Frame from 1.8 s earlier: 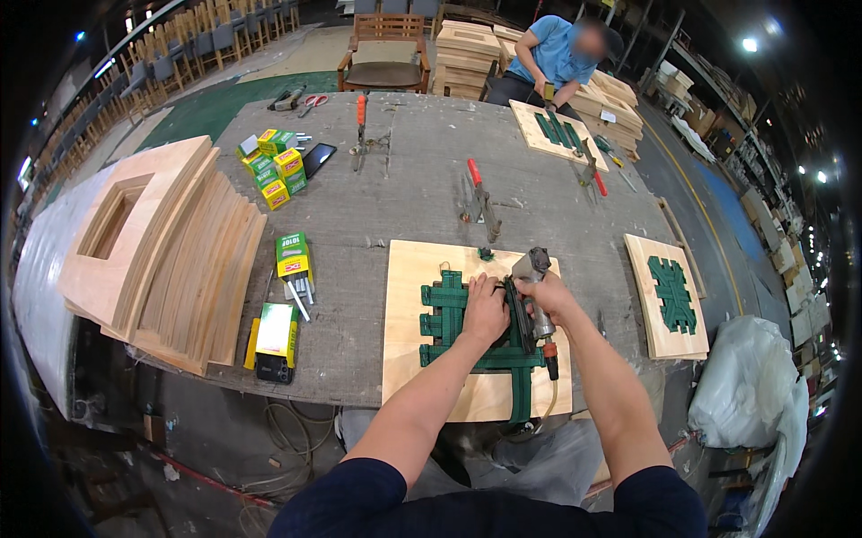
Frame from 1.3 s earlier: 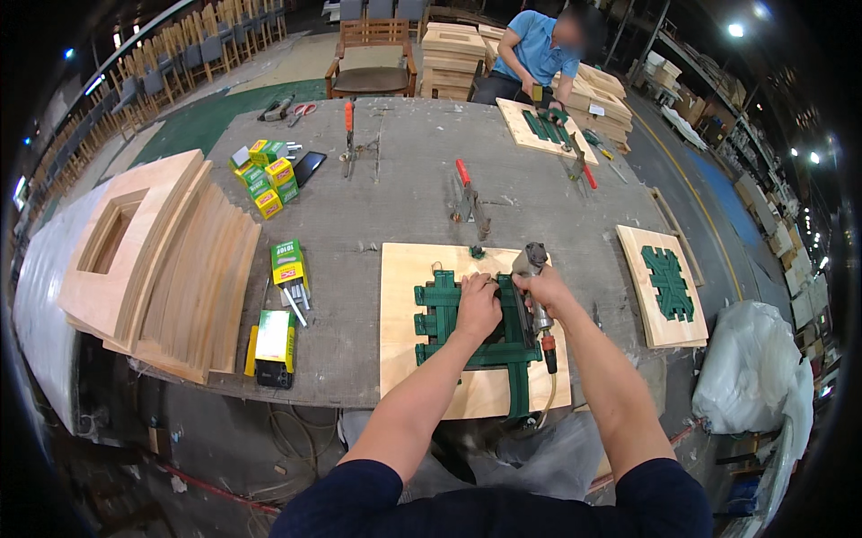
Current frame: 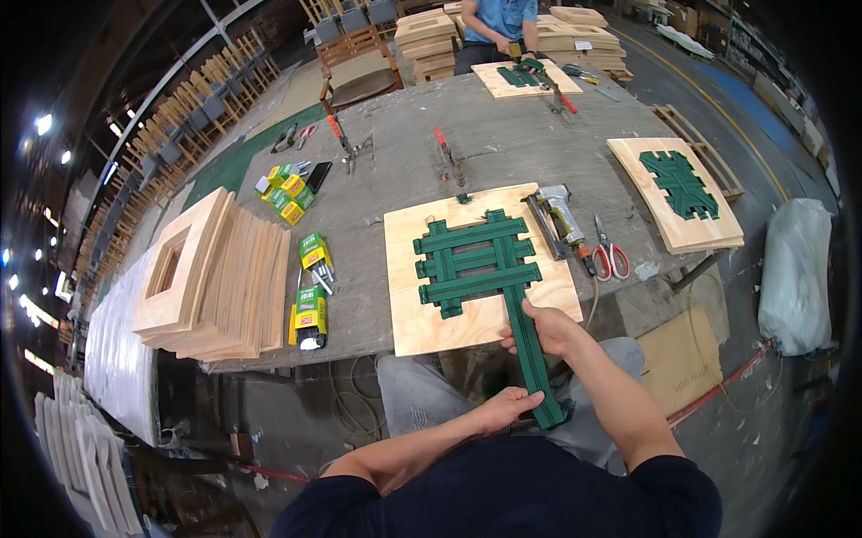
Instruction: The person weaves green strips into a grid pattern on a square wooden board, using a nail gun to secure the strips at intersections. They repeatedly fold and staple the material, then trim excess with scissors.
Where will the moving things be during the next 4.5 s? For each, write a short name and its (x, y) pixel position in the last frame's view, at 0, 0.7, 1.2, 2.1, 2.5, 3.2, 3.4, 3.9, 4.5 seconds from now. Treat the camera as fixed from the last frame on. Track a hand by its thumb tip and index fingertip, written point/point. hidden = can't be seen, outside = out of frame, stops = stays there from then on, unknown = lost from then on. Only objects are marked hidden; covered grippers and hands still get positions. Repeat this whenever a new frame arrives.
pneumatic staple gun: (559, 223) (559, 223) (559, 223) (559, 223) (559, 223) (559, 223) (567, 225) (581, 256) (556, 322)
long green webbing strap: (531, 356) (525, 333) (524, 334) (527, 339) (526, 333) (528, 327) (533, 327) stops
left hand: (542, 392)/(547, 408) (515, 340)/(529, 299) (510, 337)/(533, 312) (510, 341)/(533, 318) (520, 358)/(514, 350) (538, 342)/(533, 327) (544, 346)/(542, 328) (542, 340)/(535, 321) (543, 338)/(537, 321)
right hand: (520, 304)/(505, 322) (522, 321)/(514, 337) (524, 338)/(517, 354) (527, 348)/(521, 363) (527, 346)/(524, 359) (573, 281)/(574, 281) (577, 224)/(584, 219) (566, 221)/(577, 225) (539, 316)/(543, 319)

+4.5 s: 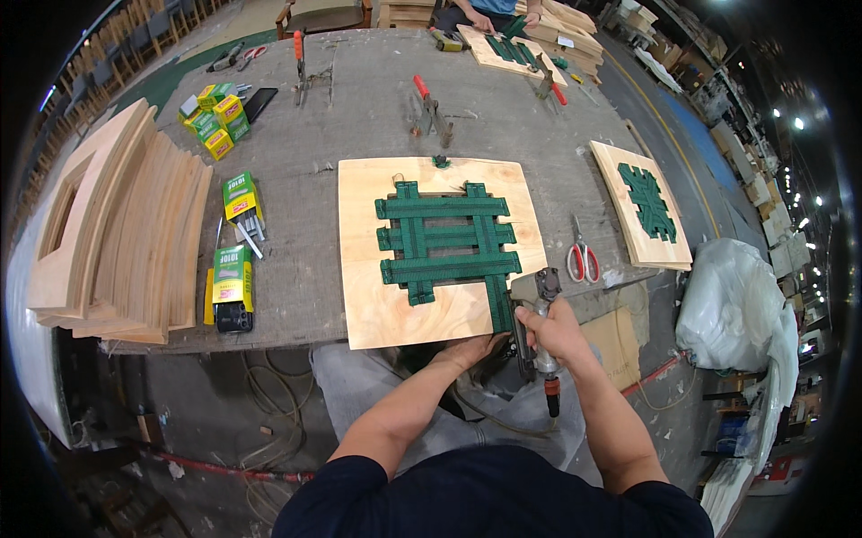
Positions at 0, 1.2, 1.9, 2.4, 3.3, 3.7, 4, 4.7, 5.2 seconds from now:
pneumatic staple gun: (539, 320) (550, 329) (532, 312) (524, 313) (533, 218) stops
red-handled scissors: (580, 254) (580, 254) (580, 254) (580, 254) hidden hidden (590, 259) (550, 303) (543, 297)
long green webbing strap: (500, 312) (504, 321) (466, 316) (467, 318) hidden hidden hidden (465, 306) (463, 307)
left hand: (507, 330)/(500, 310) (503, 306)/(507, 313) (487, 242)/(493, 256) (488, 241)/(493, 257) (503, 288)/(491, 290) (500, 291)/(489, 291) (507, 286)/(500, 284) (486, 248)/(485, 261) (479, 246)/(482, 261)
right hand: (519, 312)/(522, 314) (533, 309)/(536, 307) (508, 303)/(516, 297) (506, 304)/(509, 298) (523, 201)/(519, 207) (563, 245)/(576, 240) (589, 246)/(585, 239) (539, 317)/(542, 289) (536, 310)/(537, 282)

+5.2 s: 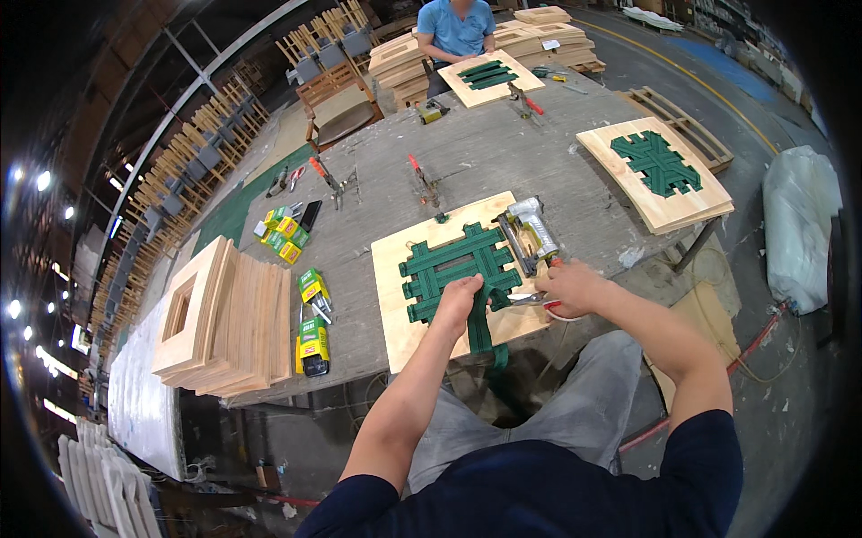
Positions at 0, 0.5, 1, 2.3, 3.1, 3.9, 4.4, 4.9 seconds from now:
red-handled scissors: (541, 300) (536, 303) (590, 250) (605, 260) stops
long green webbing strap: (480, 327) (478, 327) (455, 343) (442, 364) (473, 324) (480, 341) (475, 340) (466, 296)
left hand: (477, 274)/(487, 285) (477, 277)/(484, 287) (426, 302)/(440, 305) (397, 307)/(413, 294) (451, 276)/(449, 272) (458, 274)/(456, 272) (447, 259)/(444, 265) (440, 243)/(439, 239)
right hand: (550, 314)/(545, 289) (542, 312)/(534, 292) (584, 263)/(596, 246) (494, 408)/(502, 408) (486, 351)/(494, 356) (461, 276)/(451, 283) (460, 270)/(445, 283) (458, 321)/(464, 315)

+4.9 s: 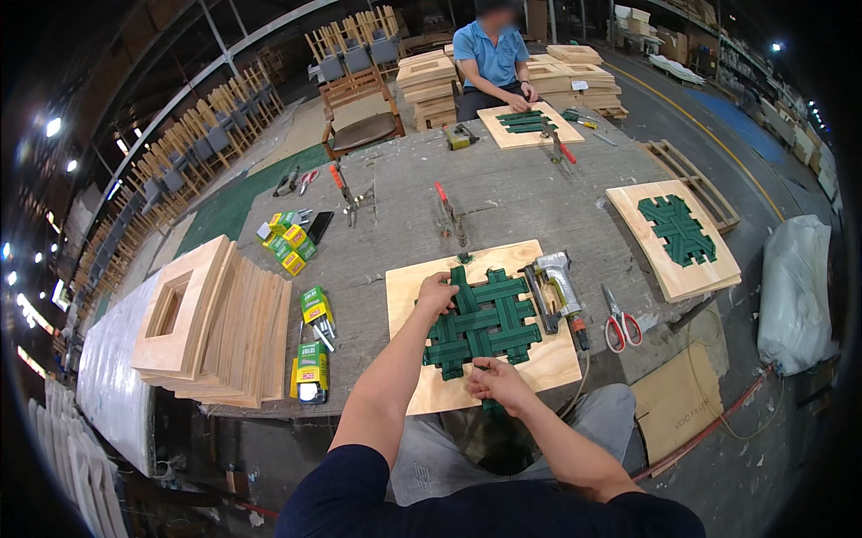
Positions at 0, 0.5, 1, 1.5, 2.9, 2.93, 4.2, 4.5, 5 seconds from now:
pneumatic staple gun: (556, 291) (556, 291) (556, 291) (556, 291) (556, 291) (556, 291) (496, 286) (495, 285) (487, 284)
long green webbing strap: (478, 343) (475, 354) (478, 359) (478, 362) (479, 368) (483, 368) stops
left hand: (457, 285)/(455, 279) (462, 285)/(461, 290) (462, 289)/(464, 297) (468, 300)/(463, 296) (471, 301)/(463, 283) (474, 300)/(466, 282) (477, 298)/(469, 279) (475, 297)/(468, 279) (469, 298)/(468, 292)
right hand: (470, 370)/(474, 363) (472, 382)/(470, 376) (475, 294)/(476, 287) (475, 297)/(476, 294) (530, 251)/(532, 250) (549, 252)/(553, 252) (473, 271)/(480, 269) (470, 274)/(477, 271) (462, 276)/(469, 275)

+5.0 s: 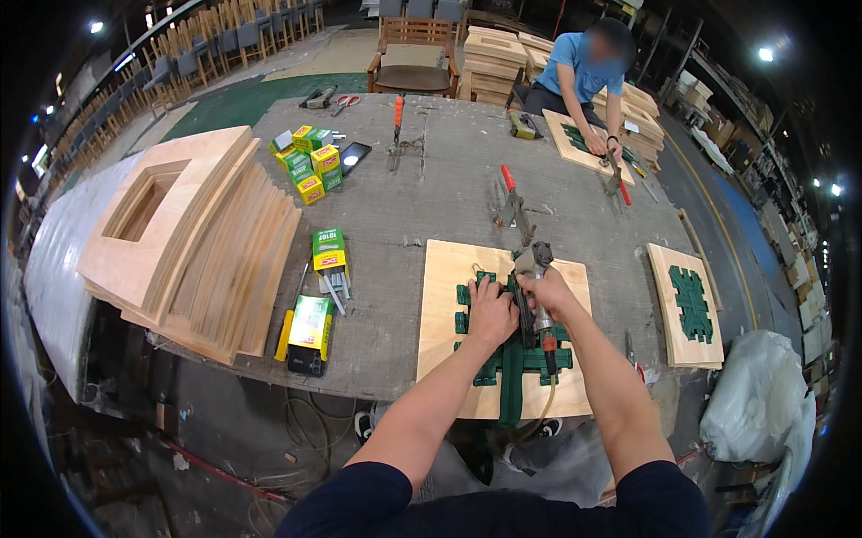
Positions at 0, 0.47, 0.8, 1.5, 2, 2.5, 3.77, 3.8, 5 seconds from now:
pneumatic staple gun: (537, 296) (540, 299) (552, 305) (591, 316) (593, 325) stops
long green webbing strap: (512, 379) (513, 378) (519, 389) (508, 388) (505, 424) (512, 386) (511, 416) (511, 416) (502, 395)
left hand: (513, 303)/(510, 295) (511, 301)/(510, 295) (509, 359)/(515, 348) (504, 425)/(503, 422) (504, 484)/(506, 492) (476, 427)/(484, 403) (496, 409)/(527, 392) (496, 409)/(527, 393) (508, 422)/(499, 422)
right hand: (517, 279)/(522, 279) (517, 285)/(523, 283) (529, 285)/(533, 280) (584, 290)/(579, 300) (547, 362)/(529, 380) (509, 383)/(495, 395) (509, 428)/(500, 440) (509, 429)/(500, 441) (493, 423)/(487, 435)

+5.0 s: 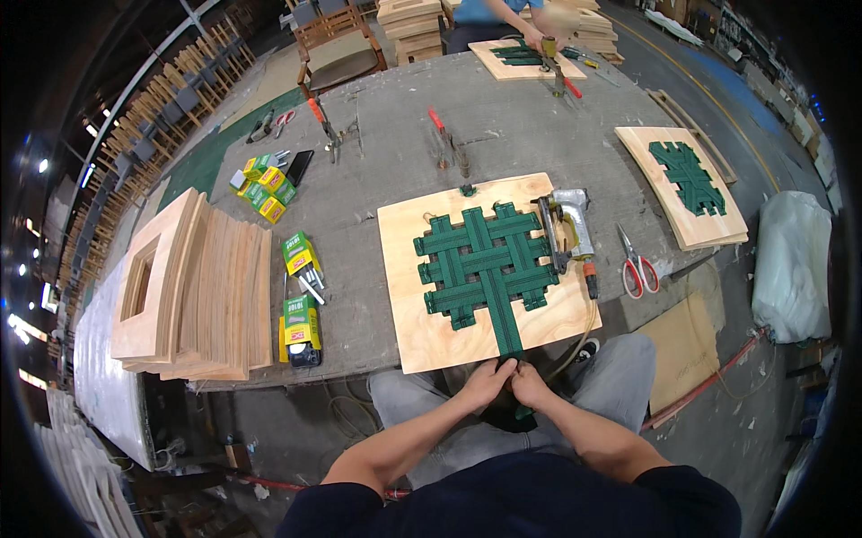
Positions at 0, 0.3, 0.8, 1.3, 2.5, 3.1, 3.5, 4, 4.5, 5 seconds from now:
pneumatic staple gun: (571, 229) (571, 229) (571, 229) (582, 227) (532, 344) (576, 343) (562, 341) (542, 337) (536, 340) (532, 339)
long green webbing strap: (505, 330) (506, 323) (507, 323) (511, 322) (521, 326) (510, 328) (483, 332) stops
left hand: (513, 356)/(510, 358) (518, 353)/(510, 360) (520, 351)/(511, 323) (519, 348)/(510, 325) (522, 346)/(517, 333) (518, 354)/(524, 351) (491, 282)/(496, 270) (491, 274)/(498, 268) stops
right hand: (506, 361)/(504, 375) (502, 364)/(502, 373) (579, 236)/(589, 234) (569, 220)/(575, 218) (508, 339)/(515, 327) (560, 323)/(567, 313) (543, 326)/(549, 317) (519, 326)/(527, 315) (512, 330)/(521, 316) (511, 327)/(518, 318)

